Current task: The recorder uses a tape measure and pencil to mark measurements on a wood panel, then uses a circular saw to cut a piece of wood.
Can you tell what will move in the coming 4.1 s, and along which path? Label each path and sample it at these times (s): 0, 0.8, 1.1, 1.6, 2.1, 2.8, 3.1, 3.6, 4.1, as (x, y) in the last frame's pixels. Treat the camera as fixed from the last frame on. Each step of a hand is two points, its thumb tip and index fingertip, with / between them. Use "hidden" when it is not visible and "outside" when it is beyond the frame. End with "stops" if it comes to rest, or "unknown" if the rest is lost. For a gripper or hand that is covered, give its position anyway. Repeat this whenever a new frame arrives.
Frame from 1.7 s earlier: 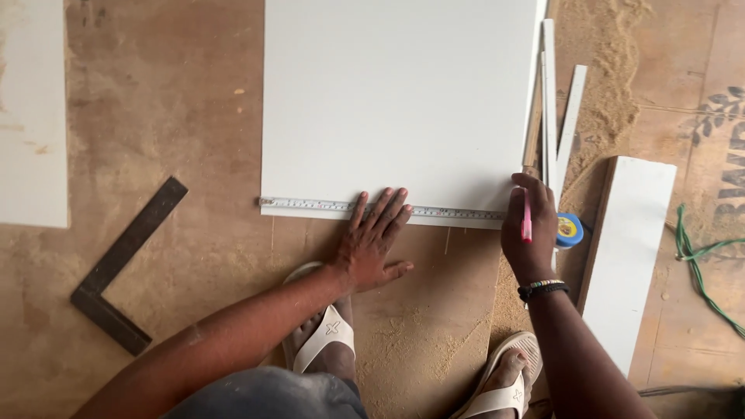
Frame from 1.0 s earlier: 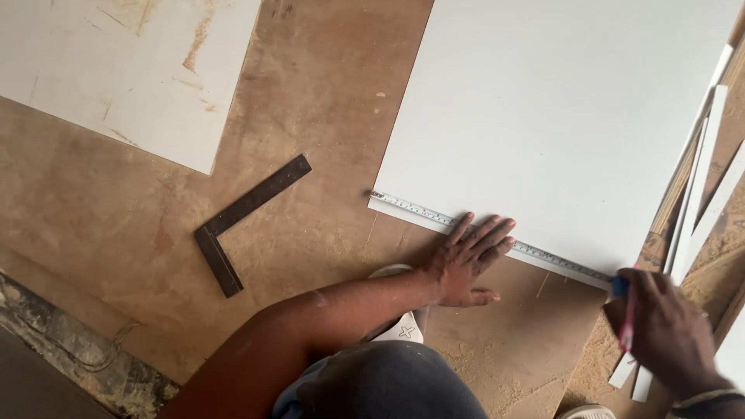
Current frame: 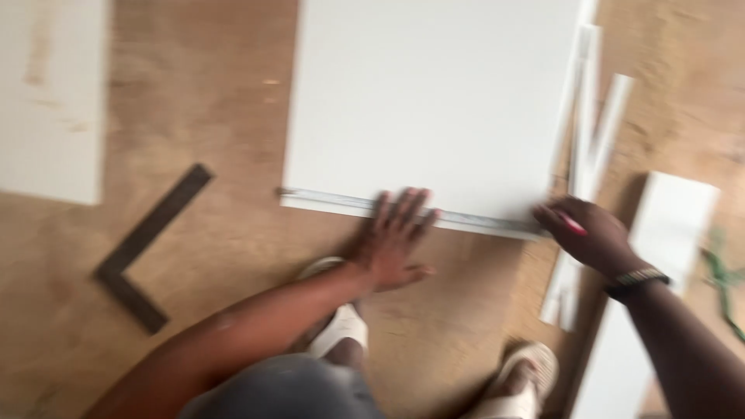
blue tape measure: (554, 223) (580, 226) (576, 222) (567, 224) (566, 225) (641, 213) stops
pink pencil: (570, 223) (568, 277) (589, 248) (584, 254) (587, 245) (488, 236) (570, 235) (601, 221) (590, 223)
right hand: (539, 218)/(549, 215) (529, 239)/(535, 217) (560, 238)/(560, 215) (564, 244)/(564, 218) (560, 244)/(563, 217) (469, 214)/(463, 211) (538, 214)/(525, 218) (566, 208)/(551, 210) (553, 215)/(545, 213)

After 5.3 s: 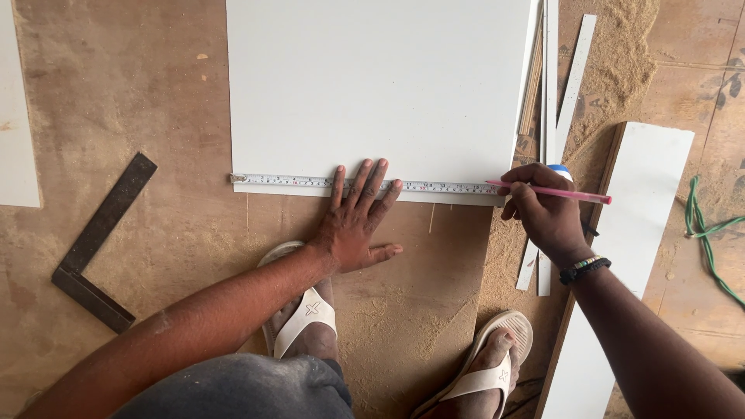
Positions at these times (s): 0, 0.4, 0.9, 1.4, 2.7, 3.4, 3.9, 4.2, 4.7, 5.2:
blue tape measure: (559, 173) (559, 173) (559, 173) (559, 173) (559, 173) (559, 173) (559, 173) (559, 173) (388, 192) (528, 190)
pink pencil: (549, 191) (550, 193) (550, 194) (550, 194) (551, 196) (550, 196) (574, 203) (569, 156) (402, 189) (543, 194)
right hand: (517, 185)/(506, 182) (514, 186)/(506, 183) (516, 184)/(507, 185) (517, 184)/(509, 185) (518, 184)/(510, 186) (519, 184)/(509, 185) (535, 167)/(523, 161) (527, 142)/(546, 129) (394, 191)/(395, 174) (531, 203)/(526, 181)

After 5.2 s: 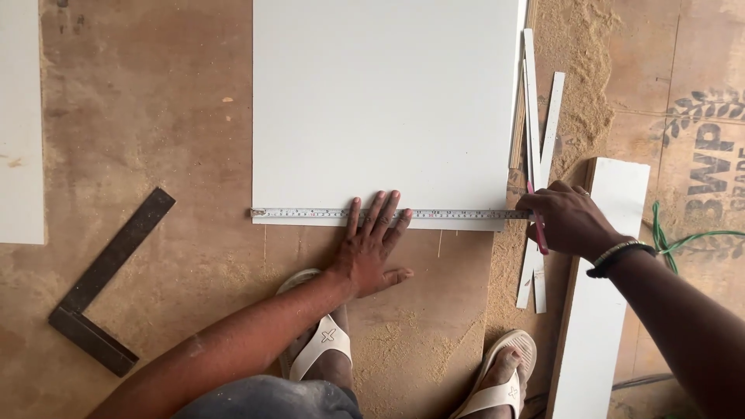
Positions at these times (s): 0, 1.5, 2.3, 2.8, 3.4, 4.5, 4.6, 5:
blue tape measure: (536, 214) (508, 260) (530, 257) stops
pink pencil: (537, 219) (521, 270) (541, 263) (545, 259) (543, 262) stops
large white wood panel: (384, 105) (388, 114) (396, 109) (405, 107) (410, 116) stops
left hand: (414, 271)/(407, 209) (276, 184)/(266, 159) (299, 162)/(263, 129) stops
right hand: (527, 227)/(521, 208) (505, 264)/(510, 263) (527, 257)/(525, 259) (542, 246)/(534, 250) stops

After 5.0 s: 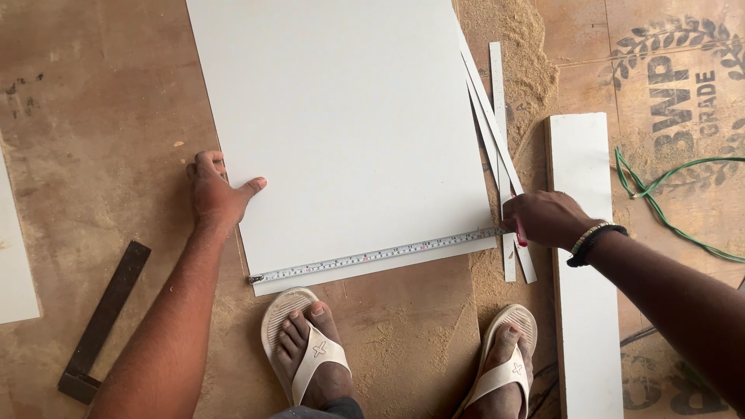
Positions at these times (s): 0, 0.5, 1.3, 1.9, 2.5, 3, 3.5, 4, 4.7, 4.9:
blue tape measure: (510, 225) (510, 224) (511, 224) (511, 224) (501, 186) (532, 155) (520, 57) (517, 45) outside outside
pink pencil: (520, 230) (520, 232) (524, 230) (521, 231) (510, 178) (545, 154) (525, 68) (524, 56) (478, 55) (526, 41)
left hand: (261, 184)/(219, 157) (260, 180)/(218, 158) (257, 176)/(220, 158) (258, 177)/(221, 158) (277, 206)/(221, 162) (301, 243)/(260, 210) (386, 120)/(367, 66) (473, 88)/(449, 32) (475, 75)/(457, 23) (473, 91)/(450, 29)
right hand: (512, 218)/(507, 221) (514, 216)/(510, 221) (515, 217)/(507, 217) (510, 221)/(509, 219) (485, 171)/(488, 177) (526, 152)/(523, 151) (524, 57)/(518, 64) (514, 50)/(512, 56) (469, 5)/outside (511, 13)/(502, 7)

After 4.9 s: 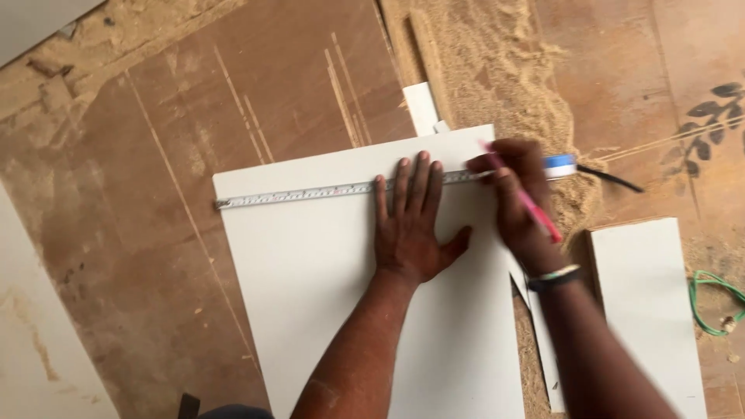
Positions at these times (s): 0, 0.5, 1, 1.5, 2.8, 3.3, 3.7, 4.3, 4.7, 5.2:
blue tape measure: (555, 166) (555, 166) (555, 166) (555, 166) (555, 166) (555, 166) (555, 166) (555, 166) (555, 166) (524, 181)
pink pencil: (523, 196) (554, 159) (563, 155) (558, 151) (543, 159) (550, 153) (549, 155) (546, 155) (544, 155) (557, 142)
right hand: (496, 165)/(487, 147) (512, 158)/(502, 156) (517, 157)/(512, 156) (522, 152)/(514, 154) (508, 163)/(501, 160) (513, 157)/(507, 154) (512, 160)/(505, 157) (509, 159)/(502, 159) (508, 159)/(501, 158) (521, 151)/(548, 109)

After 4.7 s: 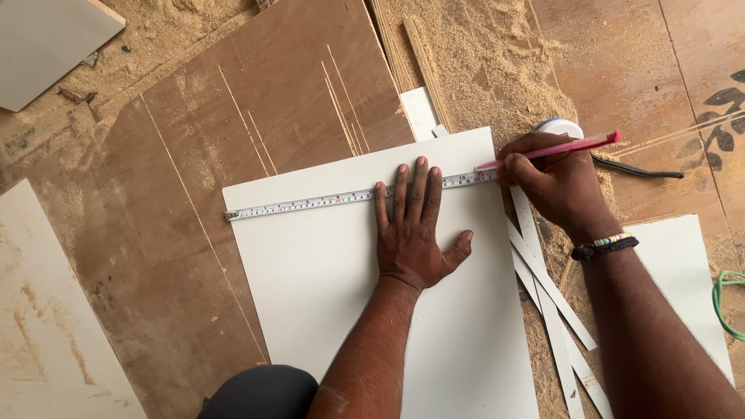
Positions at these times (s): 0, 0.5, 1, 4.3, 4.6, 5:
blue tape measure: (559, 130) (522, 172) (502, 230) (575, 268) stops
pink pencil: (548, 151) (561, 137) (528, 251) hidden hidden hidden
long white plank: (683, 317) (683, 317) (683, 317) hidden (641, 161) (402, 213)
left hand: (470, 229)/(433, 168) (468, 230)/(433, 168) (427, 238)/(416, 215) (346, 364)/(326, 316) (335, 324)/(317, 281) (296, 278)/(270, 245)
right hand: (511, 157)/(503, 157) (524, 148)/(549, 104) (491, 264)/(489, 232) unknown

